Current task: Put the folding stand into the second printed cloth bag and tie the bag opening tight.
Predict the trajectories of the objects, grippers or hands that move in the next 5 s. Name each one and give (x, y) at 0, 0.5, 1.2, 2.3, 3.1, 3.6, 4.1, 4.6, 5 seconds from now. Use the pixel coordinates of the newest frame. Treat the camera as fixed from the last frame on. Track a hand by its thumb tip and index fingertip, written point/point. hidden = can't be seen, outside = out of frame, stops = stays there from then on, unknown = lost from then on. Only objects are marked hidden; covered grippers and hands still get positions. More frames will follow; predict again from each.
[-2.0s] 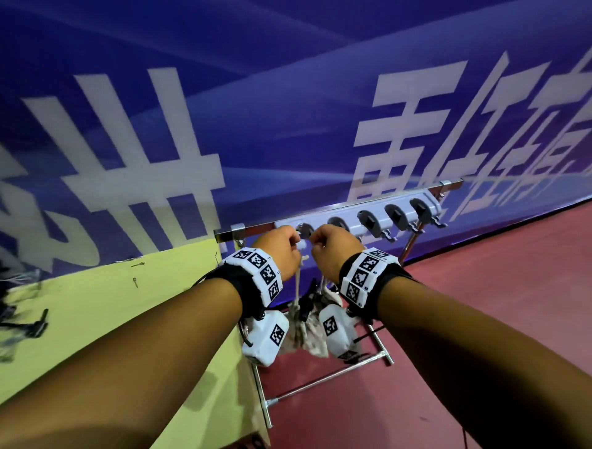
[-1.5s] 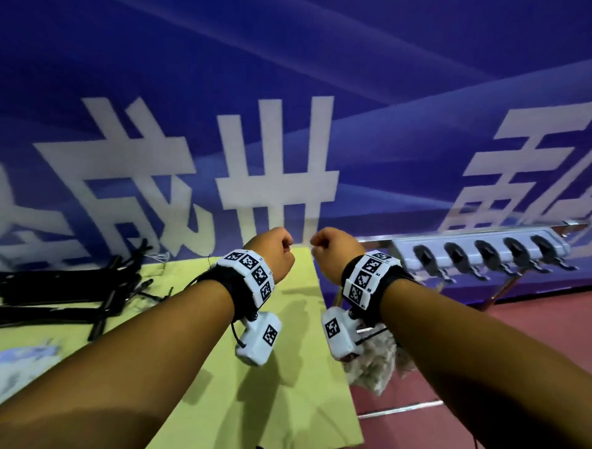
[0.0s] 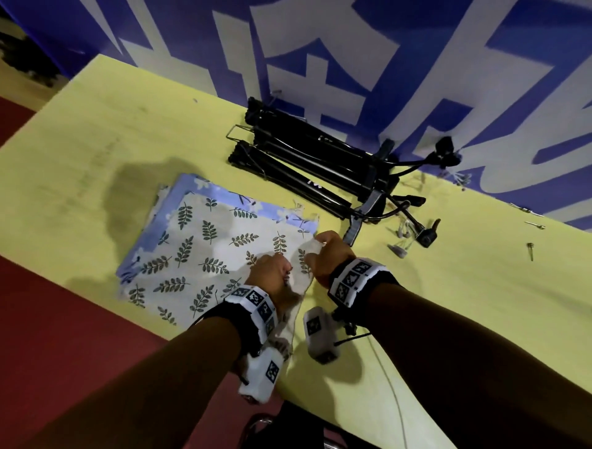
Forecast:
white leaf-print drawstring bag: (215, 259) (400, 268) outside (591, 298) hidden outside outside outside outside
black folding stand with hose: (324, 141) (324, 141) (324, 141) (324, 141) (324, 141) (324, 141) (324, 141) (313, 138) (316, 131)
left hand: (305, 302)/(292, 283) (400, 235)/(394, 233) (545, 244)/(537, 231) (524, 233)/(540, 185) (224, 54)/outside (203, 42)/outside (193, 69)/(191, 1) (218, 86)/(218, 34) (222, 83)/(215, 33)
right hand: (308, 252)/(319, 238) (401, 213)/(394, 215) (550, 249)/(551, 247) (492, 220)/(493, 224) (276, 104)/(280, 54) (277, 76)/(269, 65) (319, 118)/(321, 92) (321, 149)/(323, 137) (326, 141)/(329, 127)

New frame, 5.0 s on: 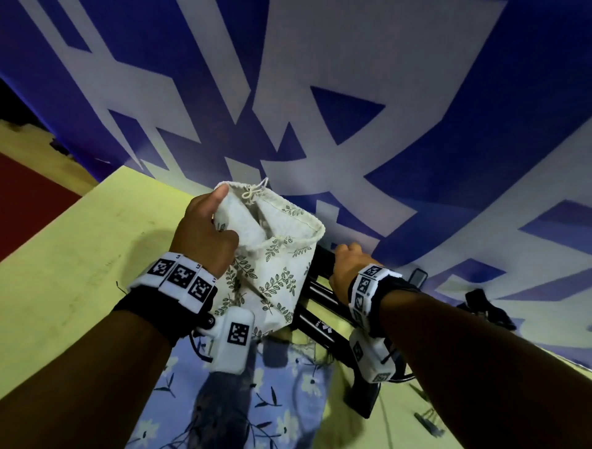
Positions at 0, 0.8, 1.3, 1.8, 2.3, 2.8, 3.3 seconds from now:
white leaf-print drawstring bag: (266, 264) (325, 291) outside hidden hidden hidden hidden
black folding stand with hose: (326, 263) (500, 256) outside hidden hidden hidden hidden
left hand: (224, 233)/(222, 184) (306, 233)/(280, 138) outside unknown
right hand: (337, 276)/(340, 257) (544, 338)/(544, 294) outside unknown

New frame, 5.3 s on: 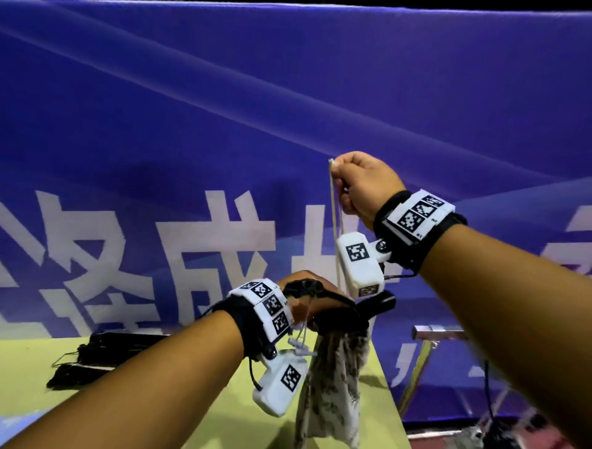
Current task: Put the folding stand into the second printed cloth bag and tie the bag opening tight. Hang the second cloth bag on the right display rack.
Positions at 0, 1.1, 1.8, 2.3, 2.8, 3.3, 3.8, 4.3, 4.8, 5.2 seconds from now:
white leaf-print drawstring bag: (333, 384) outside outside outside outside (462, 422) stops
black folding stand with hose: (340, 319) outside outside outside (505, 443) (523, 448) stops
left hand: (345, 304)/(351, 311) outside outside (580, 371)/(574, 361) (574, 359)/(575, 347) (463, 320)/(461, 308) (236, 301)/(239, 291) (95, 379)/(97, 367) (98, 434)/(85, 430) outside/(104, 438)
right hand: (335, 167)/(336, 171) outside outside outside/(591, 378) (590, 358)/(587, 357) (486, 319)/(483, 321) (284, 304)/(281, 304) (175, 363)/(172, 363) (128, 401)/(127, 397) (123, 439)/(125, 420)

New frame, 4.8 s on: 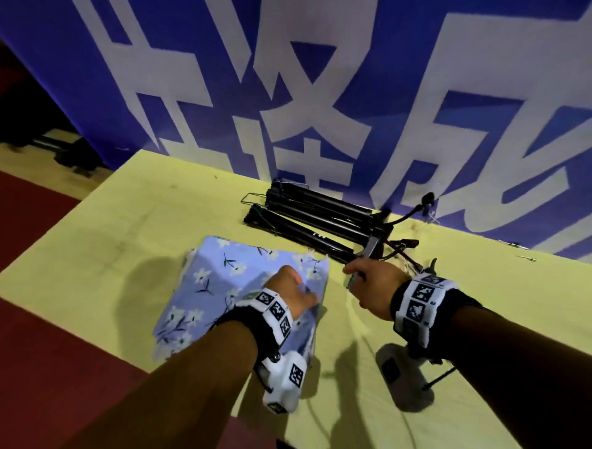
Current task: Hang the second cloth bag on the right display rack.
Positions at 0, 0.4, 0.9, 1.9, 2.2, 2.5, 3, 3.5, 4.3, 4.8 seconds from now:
blue floral drawstring bag: (231, 292) (231, 292) (255, 282) (555, 272) (534, 273) (507, 277) (517, 271) (499, 240) (213, 228) (244, 239)
black folding stand with white logo: (305, 236) (305, 236) (305, 236) (305, 236) (305, 236) (305, 236) (305, 236) (305, 236) (305, 236) (285, 224)
small metal pin: (527, 258) (527, 258) (527, 258) (527, 258) (527, 258) (521, 259) (520, 248) hidden hidden hidden
left hand: (317, 294)/(300, 283) (317, 310)/(307, 291) (326, 289)/(322, 294) (525, 228)/(526, 229) (514, 247)/(516, 242) (495, 250)/(492, 249) (499, 241)/(497, 244) (502, 177)/(508, 175) (196, 165)/(204, 162) (222, 206)/(230, 203)
right hand: (352, 276)/(343, 268) (332, 303)/(325, 282) (341, 299)/(331, 291) (547, 289)/(546, 292) (533, 276)/(532, 262) (533, 263)/(526, 258) (519, 257)/(525, 256) (453, 248)/(444, 254) (247, 220)/(251, 220) (288, 229)/(291, 215)

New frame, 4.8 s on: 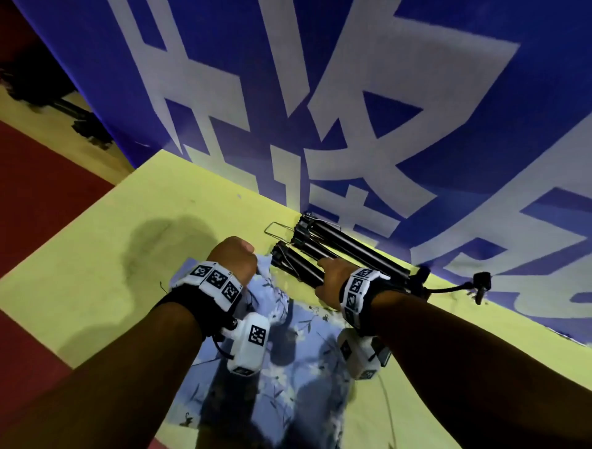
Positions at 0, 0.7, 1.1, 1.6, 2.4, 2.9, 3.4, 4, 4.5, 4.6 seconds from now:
blue floral drawstring bag: (266, 296) (264, 295) (263, 298) (282, 347) (267, 337) (296, 332) (359, 344) (382, 354) (483, 393) (514, 412)
black folding stand with white logo: (310, 271) (303, 274) (309, 271) (297, 298) (355, 264) (407, 287) (397, 355) (428, 343) (546, 294) outside
left hand: (247, 257)/(256, 251) (257, 248)/(250, 267) (254, 250)/(252, 239) (284, 264)/(288, 282) (270, 272)/(298, 252) (294, 245)/(313, 235) (416, 271)/(396, 283) (333, 287)/(354, 299) (488, 307)/(480, 279) (499, 267)/(497, 226)
right hand: (316, 288)/(320, 267) (303, 283)/(312, 269) (309, 290)/(315, 259) (298, 330)/(294, 286) (299, 315)/(289, 302) (320, 344)/(304, 316) (376, 308)/(374, 282) (473, 229)/(468, 254) outside/(573, 207) outside

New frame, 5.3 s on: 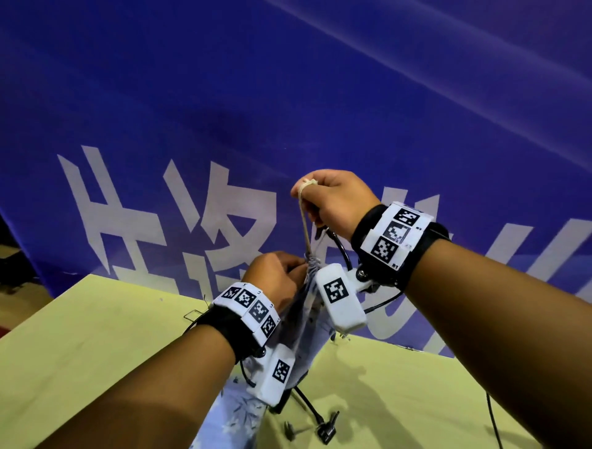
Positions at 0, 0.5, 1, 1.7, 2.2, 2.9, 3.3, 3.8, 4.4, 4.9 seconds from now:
blue floral drawstring bag: (308, 329) (349, 320) (358, 353) (361, 330) (444, 340) outside outside outside outside outside
black folding stand with white logo: (328, 243) (361, 234) (371, 248) (392, 245) (474, 258) outside outside outside outside outside
left hand: (308, 264)/(308, 265) (356, 257)/(359, 251) (352, 277)/(361, 264) (389, 233)/(381, 252) (462, 235)/(453, 248) outside outside outside outside outside
right hand: (306, 185)/(294, 197) (366, 175)/(351, 177) (382, 181)/(372, 182) (404, 157)/(391, 153) (504, 157)/(494, 153) outside outside outside outside outside

